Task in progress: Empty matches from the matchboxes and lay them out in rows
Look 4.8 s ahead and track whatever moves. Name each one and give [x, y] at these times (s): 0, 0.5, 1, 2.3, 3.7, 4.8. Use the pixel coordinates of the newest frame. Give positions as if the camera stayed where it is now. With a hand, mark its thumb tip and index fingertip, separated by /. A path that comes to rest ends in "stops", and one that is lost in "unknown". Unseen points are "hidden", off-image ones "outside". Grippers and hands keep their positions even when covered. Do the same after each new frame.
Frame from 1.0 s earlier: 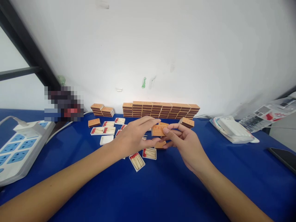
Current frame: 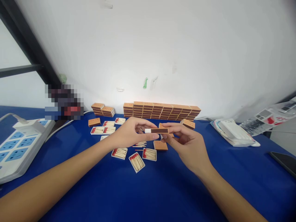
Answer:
orange matchbox sleeve: [160, 146] [160, 146] [160, 146] [160, 146] [167, 150] [106, 107]
orange matchbox sleeve: [160, 131] [158, 129] [162, 132] [165, 133] [165, 144] [107, 103]
white tray of matches: [148, 131] [148, 127] [150, 130] [148, 139] hidden [145, 138]
left hand: [160, 137]/[161, 131] [155, 136]/[154, 125] [152, 139]/[152, 127] [160, 148]/[152, 140] [163, 153]/[158, 146] [104, 109]/[106, 104]
right hand: [164, 135]/[164, 133] [165, 131]/[161, 131] [165, 130]/[165, 135] [168, 130]/[169, 128] [177, 135]/[172, 134] [175, 133]/[171, 133]

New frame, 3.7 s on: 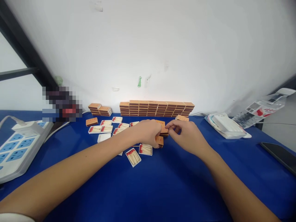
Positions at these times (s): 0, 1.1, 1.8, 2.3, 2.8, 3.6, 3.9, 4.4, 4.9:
orange matchbox sleeve: [160, 144] [103, 107] hidden hidden [103, 107] [105, 107] [106, 107] [107, 107] hidden
orange matchbox sleeve: [159, 139] [103, 103] [112, 109] [115, 113] stops
left hand: [158, 147]/[153, 141] [101, 109]/[103, 104] [110, 113]/[113, 107] [115, 113]/[117, 110] [97, 92]/[92, 92] [98, 115]/[90, 105] [99, 116]/[92, 106] [101, 115]/[91, 103] [114, 115]/[108, 102]

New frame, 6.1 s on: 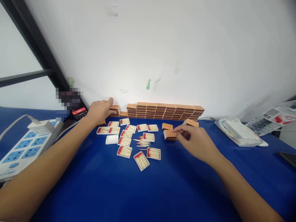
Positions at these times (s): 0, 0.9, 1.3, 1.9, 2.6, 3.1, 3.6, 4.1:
orange matchbox sleeve: [171, 134] [171, 134] [171, 134] [171, 134] [162, 135] [158, 131] [158, 133] [159, 130]
left hand: [115, 111]/[110, 105] [109, 110]/[94, 111] [111, 113]/[96, 113] [105, 101]/[92, 101] [152, 139]/[152, 125] [154, 139]/[151, 129] [155, 142]/[153, 129] [155, 139]/[151, 132]
right hand: [178, 133]/[173, 134] [179, 134]/[174, 134] [178, 133]/[174, 134] [179, 133]/[175, 133] [162, 140]/[160, 129] [161, 137]/[164, 127] [162, 134]/[161, 136] [164, 136]/[162, 132]

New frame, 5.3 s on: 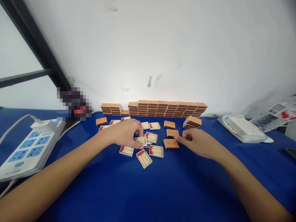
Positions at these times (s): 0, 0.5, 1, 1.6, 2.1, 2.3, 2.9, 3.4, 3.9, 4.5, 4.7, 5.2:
orange matchbox sleeve: [171, 144] [171, 144] [171, 144] [171, 144] [171, 144] [171, 144] [168, 143] [159, 146] [122, 109] [122, 111] [123, 110] [124, 109]
orange matchbox sleeve: [173, 133] [172, 126] [158, 129] [172, 127] [172, 143] [172, 142] [170, 139] [159, 141] [122, 105] [121, 107] [123, 107] [124, 105]
white tray of matches: hidden hidden hidden [151, 127] [138, 131] stops
left hand: [142, 148]/[141, 140] [150, 135]/[147, 129] [159, 138]/[158, 127] [154, 134]/[151, 125] [139, 137]/[137, 130] [140, 138]/[137, 130] [156, 138]/[153, 127] [158, 152]/[157, 141] [120, 109]/[120, 104] [118, 112]/[120, 106] [120, 111]/[122, 106] [122, 110]/[126, 98]
right hand: [175, 137]/[188, 144] [174, 132]/[170, 123] [163, 137]/[165, 130] [173, 125]/[177, 130] [173, 138]/[171, 136] [173, 148]/[170, 135] [171, 146]/[167, 138] [160, 149]/[157, 141] [163, 140]/[161, 137] stops

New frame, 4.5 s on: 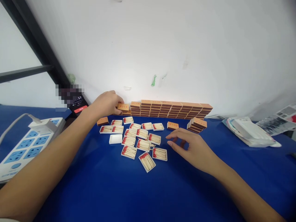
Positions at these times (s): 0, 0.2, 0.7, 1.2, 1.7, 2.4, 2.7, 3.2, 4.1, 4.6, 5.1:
orange matchbox sleeve: [123, 107] [125, 107] [126, 105] [126, 106] [126, 105] [122, 100] [123, 102] [123, 102] [121, 106] [119, 113] [122, 111]
left hand: [119, 111]/[122, 106] [122, 111]/[124, 105] [124, 110]/[128, 98] [124, 110]/[127, 103] [126, 110]/[129, 104] [123, 102]/[121, 102] [125, 105]/[122, 104] [125, 106]/[122, 105] [124, 109]/[121, 109] [123, 117]/[127, 114] unknown

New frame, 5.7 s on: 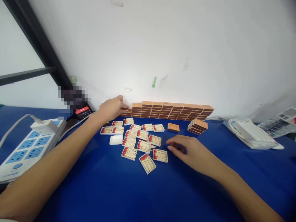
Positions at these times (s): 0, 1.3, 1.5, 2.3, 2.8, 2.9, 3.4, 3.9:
left hand: [125, 111]/[127, 108] [128, 110]/[126, 108] [115, 93]/[108, 96] [114, 102]/[103, 106] [117, 101]/[108, 104] [128, 109]/[118, 110] [143, 123]/[136, 124] [143, 122]/[138, 123]
right hand: [170, 146]/[166, 146] [170, 146]/[166, 146] [170, 145]/[166, 146] [170, 146]/[166, 145] [167, 143]/[165, 143] [166, 142]/[164, 141] [176, 132]/[174, 125] [173, 132]/[175, 124]

